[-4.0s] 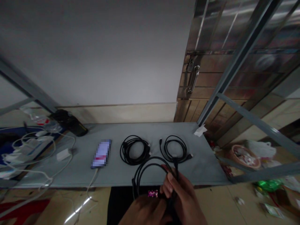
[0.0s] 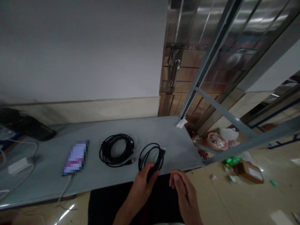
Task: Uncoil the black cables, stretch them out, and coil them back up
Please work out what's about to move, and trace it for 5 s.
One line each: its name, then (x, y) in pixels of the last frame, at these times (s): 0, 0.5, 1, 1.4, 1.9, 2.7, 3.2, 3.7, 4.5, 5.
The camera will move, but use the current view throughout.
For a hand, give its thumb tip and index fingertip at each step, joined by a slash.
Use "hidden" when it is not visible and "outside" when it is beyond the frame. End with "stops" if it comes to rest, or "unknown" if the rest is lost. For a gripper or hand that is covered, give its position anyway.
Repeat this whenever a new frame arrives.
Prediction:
black cable: (151, 159) (150, 161) (157, 157) (156, 153) (158, 158) (154, 167) (151, 162) (154, 155) (119, 157) (115, 148)
left hand: (157, 172)/(157, 168) (145, 163)/(149, 156) (85, 162)/(93, 150) (66, 164)/(75, 154) (98, 163)/(103, 153) (142, 161)/(143, 154) (152, 158)/(156, 154) (173, 183)/(174, 172) (106, 152)/(113, 149) (107, 146)/(102, 141)
right hand: (177, 176)/(169, 175) (156, 174)/(154, 177) (219, 163)/(215, 163) (230, 165)/(224, 164) (234, 176)/(222, 174) (176, 188)/(167, 189) (152, 181)/(151, 165) (162, 164)/(162, 153) (130, 139)/(128, 143) (121, 142)/(123, 136)

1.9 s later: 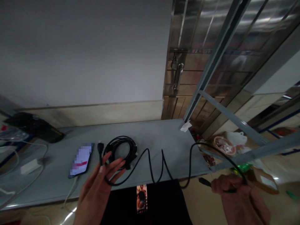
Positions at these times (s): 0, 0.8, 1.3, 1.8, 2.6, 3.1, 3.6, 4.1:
black cable: (162, 164) (159, 173) (155, 167) (158, 160) (123, 161) (119, 151) (123, 152) (140, 152)
black cable: (120, 151) (120, 151) (120, 151) (120, 151) (120, 151) (121, 152) (122, 154) (140, 153)
coiled black cable: (121, 153) (121, 153) (121, 153) (121, 153) (121, 153) (121, 153) (122, 156) (140, 155)
left hand: (103, 168)/(108, 157) (146, 166)/(147, 158) (156, 164)/(160, 159) (178, 191)/(179, 179) (111, 156)/(117, 153) (112, 149)/(107, 144) (111, 152)/(106, 146) (130, 150)/(126, 144)
right hand: (245, 187)/(231, 184) (181, 197)/(172, 198) (157, 188)/(155, 170) (166, 170)/(166, 158) (134, 143)/(132, 147) (125, 145)/(127, 139) (112, 178)/(122, 162) (136, 171)/(138, 166)

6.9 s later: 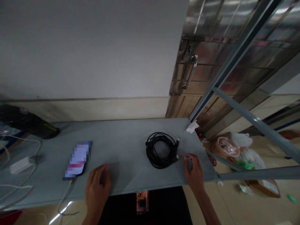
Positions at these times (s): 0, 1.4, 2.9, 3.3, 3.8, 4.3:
black cable: (162, 148) (168, 138) (167, 148) (185, 129) (187, 119) (208, 110)
black cable: (161, 150) (166, 141) (162, 151) (163, 142) (161, 151) (167, 136)
coiled black cable: (161, 152) (165, 145) (167, 149) stops
left hand: (107, 171)/(109, 166) (107, 172)/(108, 167) (154, 167)/(155, 154) (163, 155)/(159, 148) (189, 138)/(178, 115) (172, 139)/(172, 139)
right hand: (186, 159)/(186, 156) (163, 146)/(168, 145) (164, 157)/(161, 162) (190, 130)/(184, 134) (195, 122)/(186, 128) (238, 103)/(224, 116)

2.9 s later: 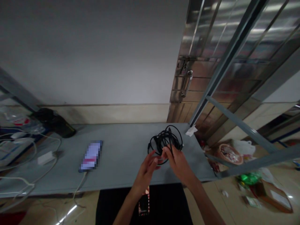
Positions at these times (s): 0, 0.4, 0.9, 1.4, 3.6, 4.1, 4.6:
black cable: (167, 142) (181, 127) (180, 115) (192, 108) hidden (234, 200) (150, 173)
black cable: (163, 145) (165, 139) (163, 143) (168, 136) (166, 139) stops
left hand: (157, 158)/(157, 151) (164, 150)/(161, 146) (185, 134)/(176, 116) (173, 138)/(172, 138) (182, 203)/(170, 180) (200, 214)/(204, 199) (157, 218)/(168, 207)
right hand: (165, 149)/(163, 154) (185, 127)/(181, 131) (184, 116)/(180, 123) (207, 103)/(203, 113) unknown

